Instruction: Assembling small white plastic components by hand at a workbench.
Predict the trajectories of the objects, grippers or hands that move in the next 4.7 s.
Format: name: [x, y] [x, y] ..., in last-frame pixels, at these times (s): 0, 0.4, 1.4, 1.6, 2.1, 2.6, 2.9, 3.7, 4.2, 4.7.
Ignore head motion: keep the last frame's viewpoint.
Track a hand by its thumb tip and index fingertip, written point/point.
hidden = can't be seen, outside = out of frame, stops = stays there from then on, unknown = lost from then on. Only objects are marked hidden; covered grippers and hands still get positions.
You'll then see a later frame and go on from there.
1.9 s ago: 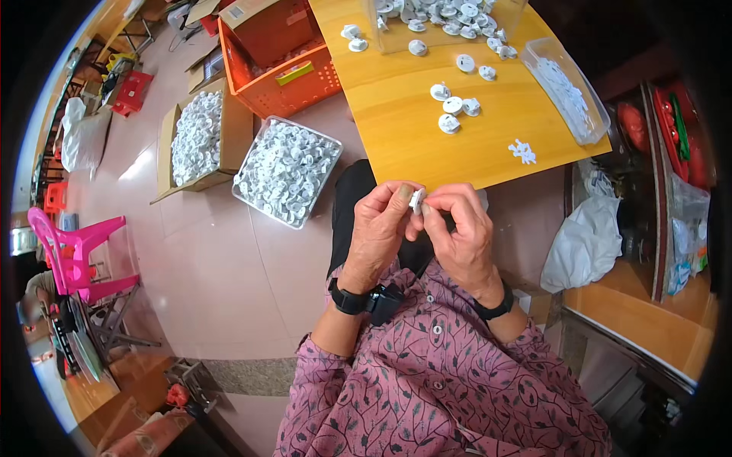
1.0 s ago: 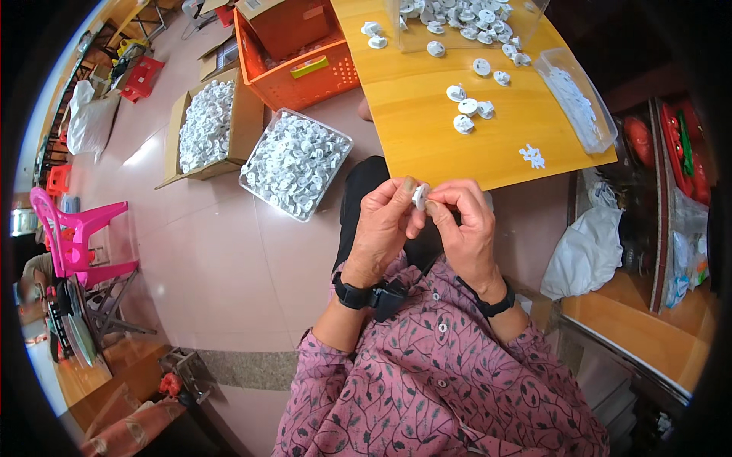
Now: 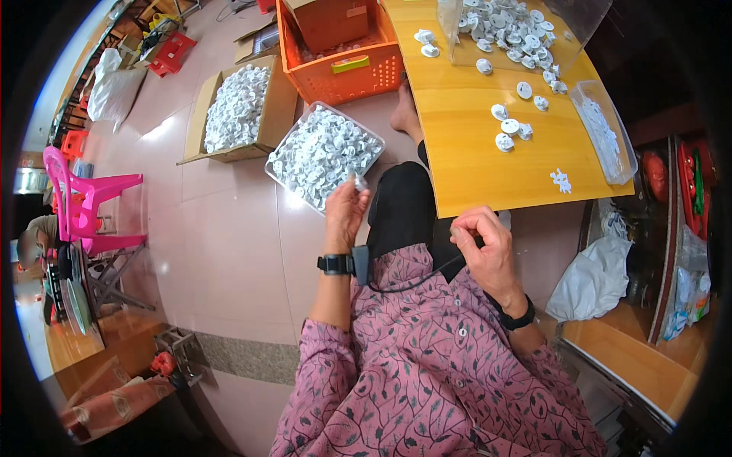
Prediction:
white round plastic part: [504, 142] [504, 142] [503, 140] [498, 150] [492, 182] [489, 186] [485, 186] [490, 193] stops
small white plastic pin: hidden hidden hidden hidden hidden [538, 185] [538, 185] [528, 195] [522, 201] [520, 203]
left hand: [350, 176]/[356, 181] [300, 156]/[304, 159] [395, 146]/[398, 139] [454, 171]/[455, 165] [486, 184]/[487, 168] [486, 185]/[487, 172] [480, 185]/[485, 173] [483, 200]/[487, 176] stops
right hand: [457, 231]/[461, 228] [471, 238]/[475, 234] [514, 167]/[513, 148] [505, 164]/[502, 145] [502, 194]/[506, 181] [544, 191]/[547, 180] [547, 200]/[550, 189] [523, 215]/[523, 202] [514, 209]/[520, 202] [518, 207]/[517, 199]

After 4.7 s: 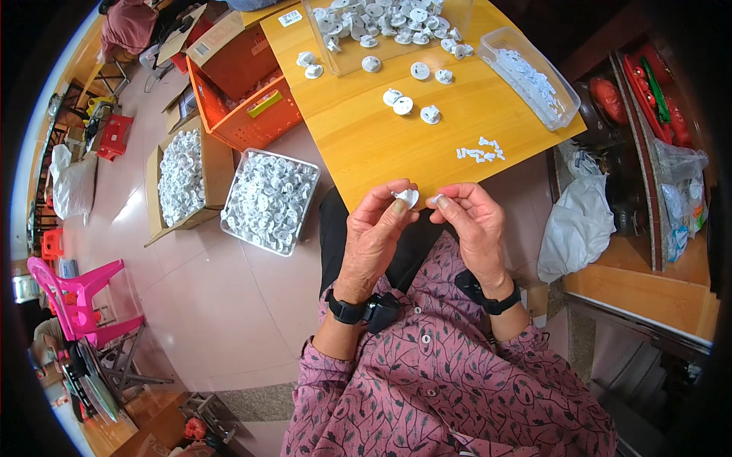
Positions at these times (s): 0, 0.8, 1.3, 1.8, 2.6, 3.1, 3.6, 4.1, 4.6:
small white plastic pin: [436, 199] [413, 202] hidden hidden hidden hidden hidden hidden hidden
left hand: [397, 203]/[403, 185] [384, 203]/[394, 187] [387, 203]/[398, 192] [387, 202]/[402, 195] [392, 203]/[408, 198] [385, 199]/[404, 198] [379, 196]/[399, 196] [382, 197]/[401, 199] [384, 199]/[401, 196]
right hand: [443, 200]/[441, 192] [421, 208]/[424, 202] [418, 206]/[421, 201] [418, 208]/[424, 202] [421, 206]/[427, 202] [428, 183]/[431, 182] [431, 178]/[435, 177] [417, 193]/[421, 192] [417, 196]/[422, 194]

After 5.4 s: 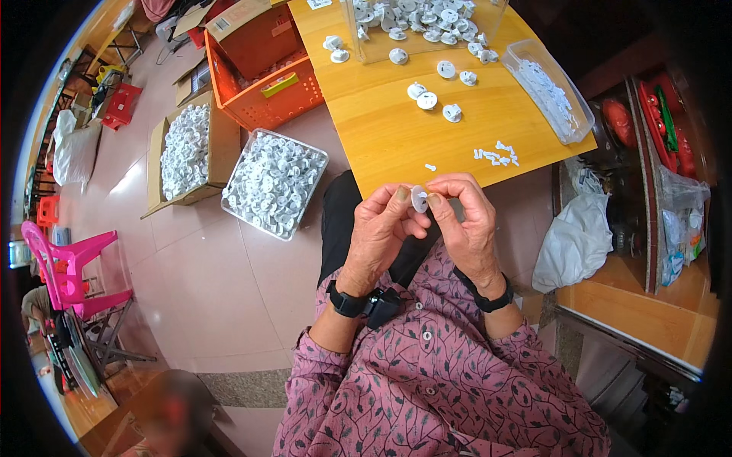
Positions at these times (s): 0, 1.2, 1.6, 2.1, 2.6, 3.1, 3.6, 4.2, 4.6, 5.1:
white round plastic part: [419, 199] [411, 205] [307, 183] hidden hidden hidden hidden hidden hidden hidden
white round plastic part: [427, 101] [427, 101] [427, 101] [427, 101] [427, 101] [426, 110] [425, 119] [430, 164] [431, 186] [437, 205]
small white plastic pin: [430, 167] [430, 167] [430, 167] [430, 167] [430, 167] [438, 182] [444, 197] [449, 202] [454, 205] [460, 211]
left hand: [399, 191]/[417, 191] [393, 194]/[409, 193] [293, 184]/[303, 187] [248, 190]/[259, 195] [295, 146]/[298, 143] [428, 116]/[434, 97] [423, 124]/[424, 114] [409, 160]/[421, 157] [413, 184]/[420, 175] [441, 221]/[426, 183]
right hand: [435, 195]/[437, 190] [423, 198]/[425, 196] [434, 196]/[438, 193] [453, 197]/[454, 192] [438, 196]/[440, 168] [448, 208]/[443, 186] [452, 204]/[449, 200] [460, 197]/[462, 194] [464, 199]/[465, 195] [463, 210]/[470, 193]

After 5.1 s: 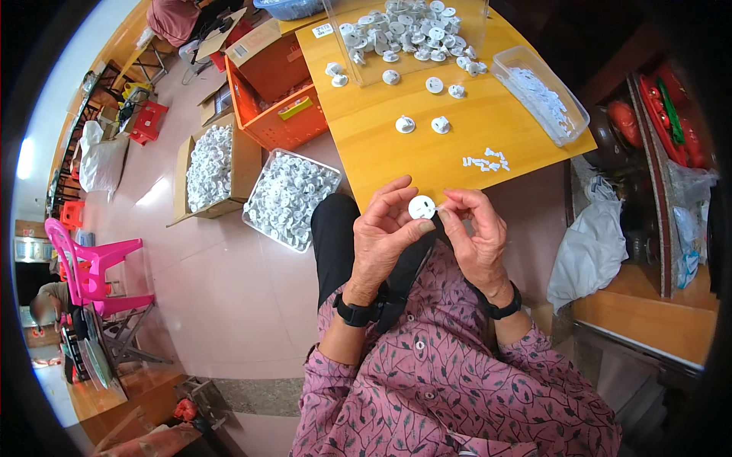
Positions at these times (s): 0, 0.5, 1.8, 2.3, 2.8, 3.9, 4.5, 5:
white round plastic part: [421, 208] [417, 225] [413, 226] [405, 223] [404, 221] hidden hidden hidden
small white plastic pin: [438, 210] [427, 231] hidden hidden hidden hidden hidden hidden
left hand: [427, 224]/[413, 190] [424, 242]/[416, 206] [420, 241]/[419, 211] [411, 237]/[412, 210] [409, 233]/[409, 211] [265, 197]/[273, 204] [341, 148]/[340, 140] [404, 146]/[409, 132]
right hand: [445, 212]/[451, 195] [439, 229]/[439, 210] [430, 228]/[425, 207] [423, 222]/[421, 204] [416, 220]/[419, 216] [435, 236]/[437, 232] [447, 221]/[450, 215] [477, 181]/[476, 171]

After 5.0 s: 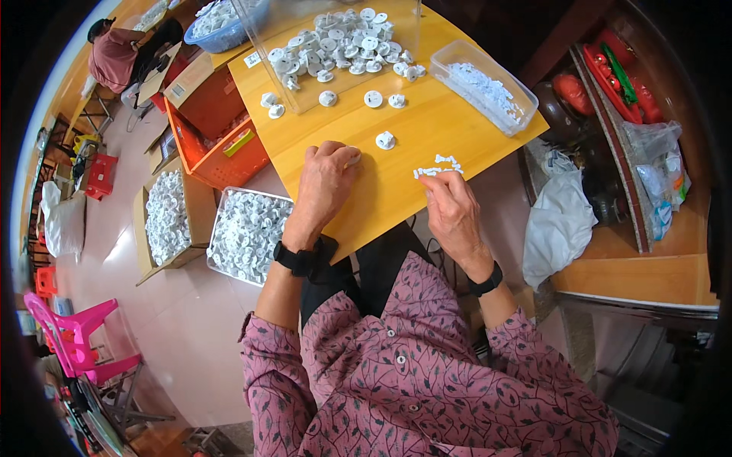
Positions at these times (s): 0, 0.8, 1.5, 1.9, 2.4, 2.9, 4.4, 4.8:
white round plastic part: [353, 158] [355, 207] [360, 224] [359, 224] [360, 226] [361, 226] stops
small white plastic pin: [416, 175] [405, 190] [412, 209] [379, 229] [383, 221] [377, 230] hidden hidden
left hand: [352, 169]/[354, 153] [352, 213]/[352, 194] [342, 229]/[355, 209] [351, 234]/[350, 212] [351, 235]/[353, 213] [351, 234]/[353, 212] [358, 236]/[357, 216] [362, 236]/[360, 217]
right hand: [432, 192]/[429, 181] [419, 217]/[412, 196] [420, 215]/[420, 212] [390, 229]/[392, 225] [393, 222]/[398, 218] [389, 224]/[405, 211] [378, 229]/[390, 214] [379, 229]/[389, 215]

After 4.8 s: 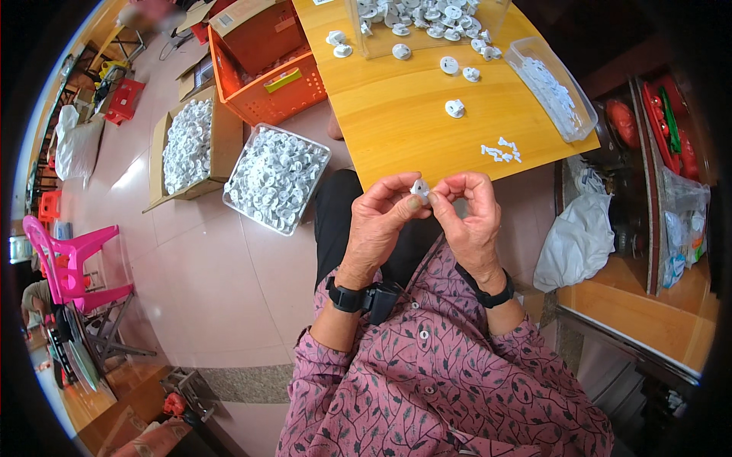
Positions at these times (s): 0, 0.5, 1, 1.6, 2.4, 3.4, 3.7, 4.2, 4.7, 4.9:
white round plastic part: [455, 109] [455, 109] [455, 109] [455, 109] [455, 109] [455, 109] [455, 109] [442, 126] [419, 149] [420, 152]
left hand: [415, 197]/[416, 176] [418, 199]/[418, 177] [418, 202]/[418, 178] [414, 201]/[415, 178] [283, 204]/[284, 202] [331, 134]/[332, 127] [441, 121]/[445, 102] [437, 135]/[444, 122] [413, 159]/[416, 139] [419, 162]/[417, 142]
right hand: [435, 194]/[450, 182] [435, 195]/[449, 188] [436, 193]/[452, 185] [433, 194]/[446, 179] [447, 215]/[456, 204] [477, 186]/[483, 183] [499, 176]/[502, 171] [481, 176]/[473, 160] [468, 174]/[466, 161] [467, 176]/[465, 163]

